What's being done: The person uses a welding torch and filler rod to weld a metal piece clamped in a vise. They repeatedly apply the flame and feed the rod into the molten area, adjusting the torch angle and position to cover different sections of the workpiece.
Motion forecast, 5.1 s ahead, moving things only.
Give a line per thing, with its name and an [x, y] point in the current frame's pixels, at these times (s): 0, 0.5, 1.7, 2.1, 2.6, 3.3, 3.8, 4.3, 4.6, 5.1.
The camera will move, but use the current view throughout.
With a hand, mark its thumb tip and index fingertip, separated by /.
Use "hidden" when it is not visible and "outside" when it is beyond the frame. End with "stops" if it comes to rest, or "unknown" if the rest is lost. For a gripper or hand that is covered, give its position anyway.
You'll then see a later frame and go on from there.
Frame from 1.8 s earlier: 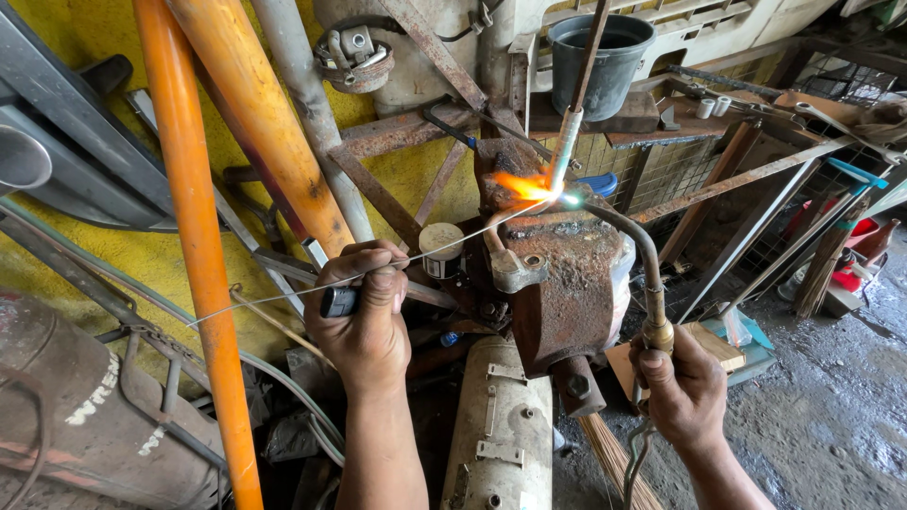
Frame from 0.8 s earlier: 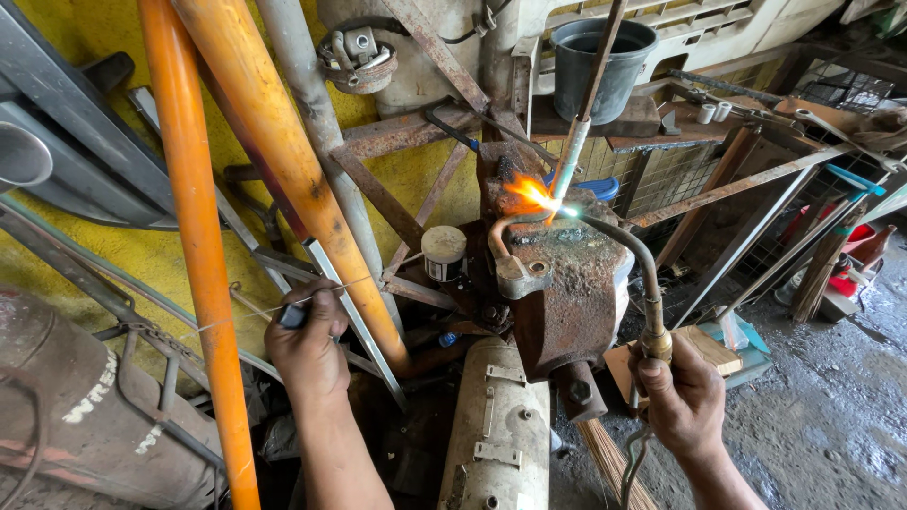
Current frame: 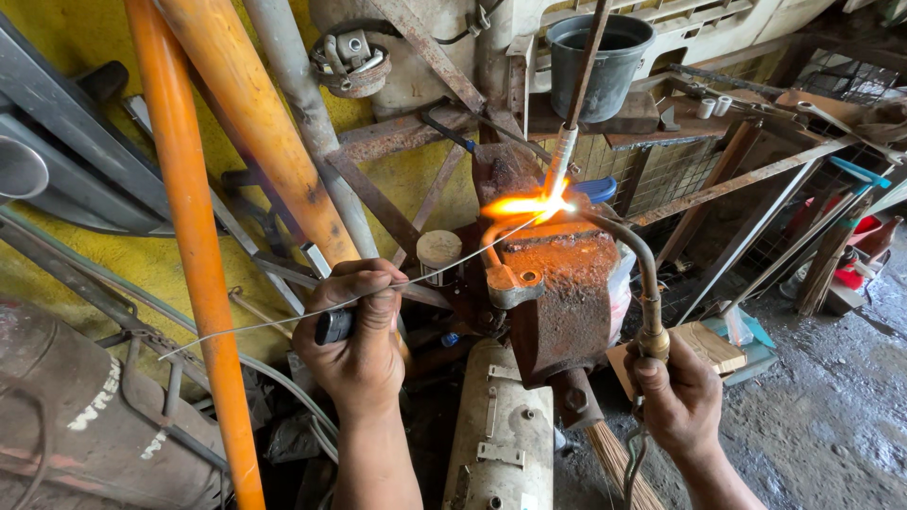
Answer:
gas welding torch with curved neck: [651, 307] [648, 310] [650, 314] [649, 310] [649, 311] [648, 311] [648, 311] [781, 345] [817, 373] [758, 395]
thin metal filler rod: [354, 299] [341, 310] [357, 299] [360, 299] [366, 299] [363, 301] [338, 308] [313, 304] [319, 291] [371, 251]
small black lighter: [333, 326] [311, 340] [333, 326] [335, 327] [346, 324] [337, 329] [309, 340] [315, 318] [321, 302] [320, 273]
left hand: [386, 290]/[378, 280] [358, 310]/[350, 296] [381, 292]/[376, 284] [386, 292]/[378, 284] [395, 291]/[390, 283] [386, 294]/[379, 286] [352, 311]/[343, 299] [349, 303]/[349, 295] [354, 286]/[353, 280] [351, 259]/[366, 254]
right hand: [641, 363]/[633, 348] [640, 365]/[630, 350] [639, 369]/[630, 354] [640, 367]/[629, 353] [641, 367]/[629, 354] [640, 366]/[630, 353] [638, 368]/[628, 352] [746, 409]/[733, 390] [777, 436]/[776, 407] [740, 457]/[755, 421]

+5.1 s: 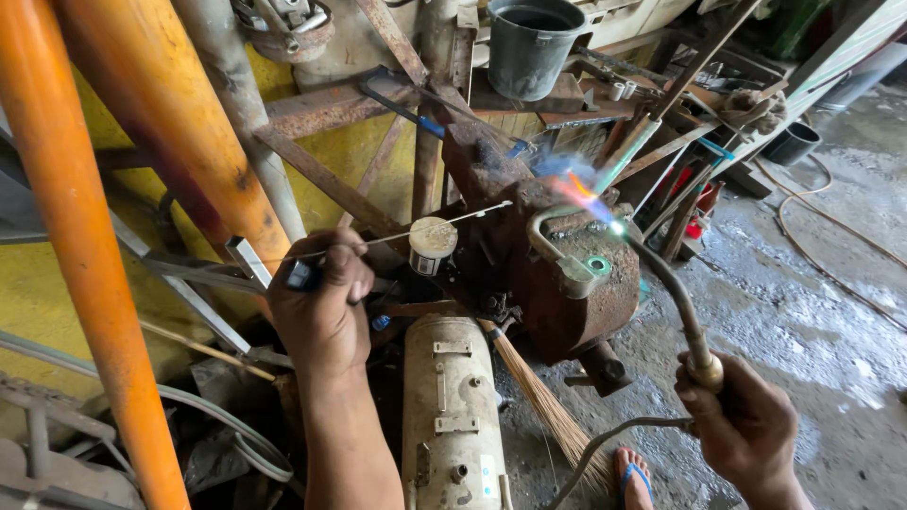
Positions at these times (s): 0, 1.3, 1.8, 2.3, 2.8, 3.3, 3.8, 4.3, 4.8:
gas welding torch with curved neck: [696, 337] [712, 334] [707, 336] [708, 336] [709, 334] [706, 334] [731, 336] [740, 293] [729, 296]
thin metal filler rod: [360, 244] [416, 186] [419, 182] [417, 180] [421, 183] [422, 186] [337, 220] [282, 239] [288, 251]
small black lighter: [302, 273] [383, 201] [387, 197] [384, 196] [391, 200] [390, 202] [303, 245] [280, 254] [279, 261]
left hand: [340, 255]/[350, 246] [434, 185]/[439, 179] [437, 181]/[438, 174] [435, 179]/[439, 173] [440, 183]/[446, 175] [443, 186]/[445, 177] [339, 224]/[350, 213] [317, 230]/[318, 231] [315, 242]/[318, 246]
right hand: [688, 388]/[693, 359] [689, 376]/[698, 352] [682, 378]/[692, 353] [684, 379]/[695, 352] [685, 380]/[696, 352] [682, 379]/[693, 351] [701, 380]/[706, 353] [712, 341]/[712, 335] [704, 339]/[704, 334]

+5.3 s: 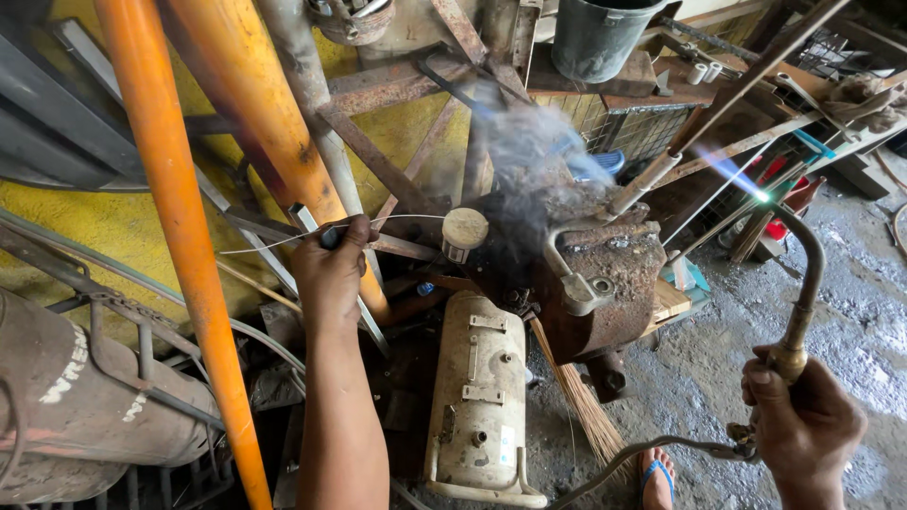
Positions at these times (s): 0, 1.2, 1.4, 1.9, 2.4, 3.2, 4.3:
gas welding torch with curved neck: [798, 320] [583, 282] [569, 279] [561, 282] [553, 289] [545, 302] [550, 297]
thin metal filler rod: [332, 228] [562, 402] [572, 381] [543, 388] [571, 367] [547, 362] [569, 352]
small black lighter: [332, 237] outside [608, 486] outside [618, 484] hidden [613, 454]
left hand: [364, 219]/[369, 230] [552, 409]/[592, 410] [567, 390]/[592, 386] [545, 415]/[569, 419] [567, 394]/[600, 383] [544, 417]/[584, 406] [567, 376]/[597, 371]
right hand: [760, 363]/[761, 355] [604, 327]/[579, 317] [593, 322]/[568, 312] [588, 321]/[562, 308] [579, 327]/[554, 310] [574, 338]/[555, 319] [575, 335]/[554, 315]

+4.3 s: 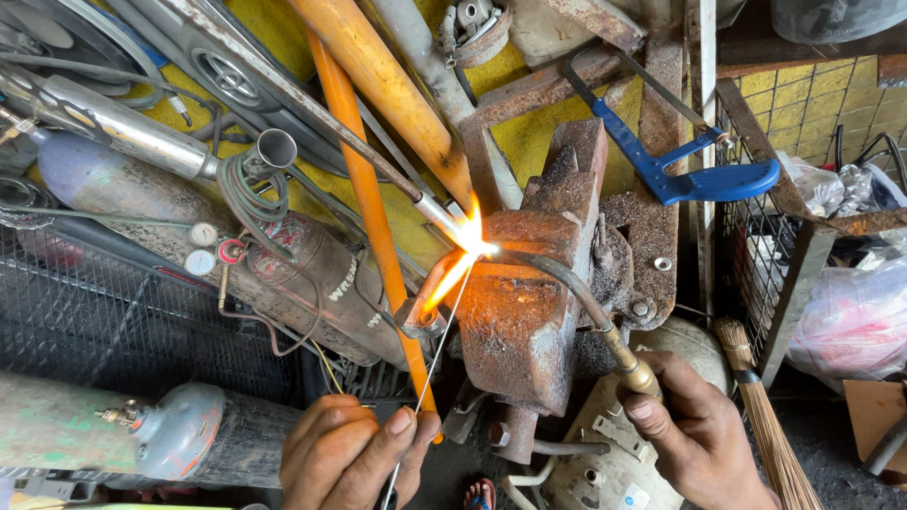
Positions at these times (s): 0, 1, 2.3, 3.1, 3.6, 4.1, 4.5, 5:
gas welding torch with curved neck: [618, 346] [607, 348] [608, 347] [787, 335] [864, 354] [887, 379] [883, 384] [844, 322]
thin metal filler rod: [425, 388] [433, 379] [408, 389] [368, 254] [415, 247] [400, 263] [408, 274] [296, 383]
small black lighter: [387, 497] [402, 487] hidden [371, 262] [422, 252] [410, 269] [415, 281] [294, 403]
left hand: [439, 414]/[409, 413] [453, 406]/[423, 403] [419, 420]/[387, 422] [394, 247]/[401, 246] [441, 236]/[446, 246] [427, 248]/[432, 254] [432, 264]/[434, 255] [314, 362]/[316, 368]
right hand: [630, 405]/[623, 371] [623, 407]/[616, 375] [621, 404]/[615, 369] [744, 403]/[739, 388] [792, 425]/[795, 431] [814, 450]/[809, 443] [821, 452]/[813, 455] [824, 396]/[797, 379]

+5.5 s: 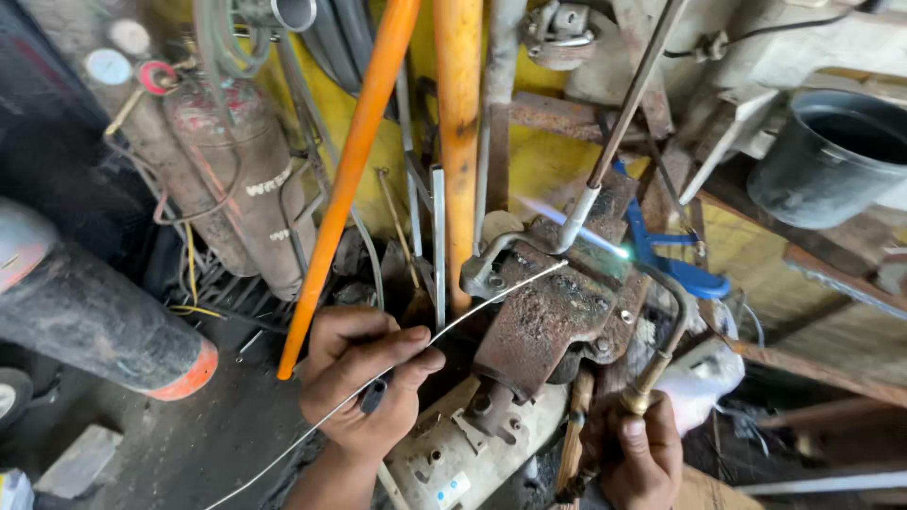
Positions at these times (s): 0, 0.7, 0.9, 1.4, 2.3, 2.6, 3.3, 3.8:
gas welding torch with curved neck: [653, 368] [622, 324] [608, 328] [609, 323] [604, 328] [604, 326] [601, 330] [635, 350]
thin metal filler rod: [383, 373] [385, 367] [388, 372] [383, 381] [428, 395] [427, 397] [404, 389] [374, 363]
small black lighter: [373, 395] [394, 372] [407, 366] [396, 383] [443, 385] [445, 386] [412, 394] [390, 362]
left hand: [441, 351]/[412, 330] [456, 319]/[429, 311] [461, 313]/[441, 309] [451, 326]/[427, 323] [487, 326]/[475, 324] [487, 326]/[478, 326] [463, 334]/[442, 332] [451, 312]/[429, 304]
right hand: [634, 418]/[624, 405] [613, 376]/[610, 365] [603, 380]/[599, 366] [601, 375]/[597, 362] [596, 379]/[594, 365] [595, 378]/[593, 363] [592, 384]/[592, 369] [605, 404]/[612, 390]

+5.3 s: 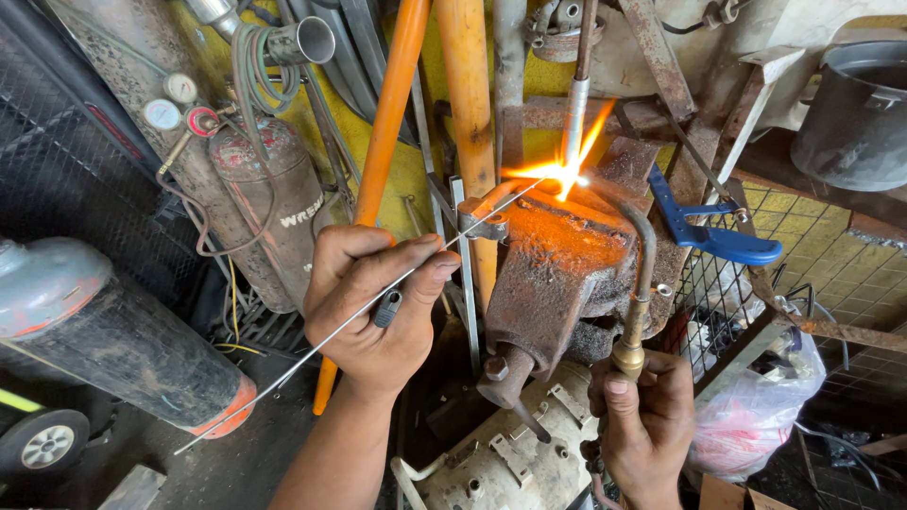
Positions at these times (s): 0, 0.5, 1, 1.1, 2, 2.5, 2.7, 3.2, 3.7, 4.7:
gas welding torch with curved neck: [636, 319] [682, 321] [777, 322] [801, 333] [843, 359] [838, 367] [829, 318] [721, 298] [630, 272] [585, 290]
thin metal filler rod: [357, 313] [344, 312] [313, 217] [321, 216] [436, 187] [363, 208] [268, 274] [463, 423] [624, 378] [615, 353]
small black lighter: [387, 307] [365, 310] [326, 228] [356, 224] [457, 200] [376, 217] [273, 289] [474, 440] [650, 416] [691, 409]
left hand: [454, 260]/[422, 239] [432, 256]/[400, 240] [358, 200]/[356, 207] [386, 204]/[383, 212] [483, 190]/[475, 203] [400, 191]/[400, 194] [308, 242]/[307, 253] [511, 336]/[485, 322] [603, 331]/[616, 315] [594, 334]/[607, 326]
right hand: [615, 377]/[627, 362] [647, 381]/[660, 370] [727, 382]/[739, 383] [754, 387]/[762, 397] [778, 433]/[794, 445] [807, 438]/[811, 423] [820, 397]/[810, 385] [750, 351]/[736, 361] [671, 315]/[656, 313] [631, 318]/[615, 321]

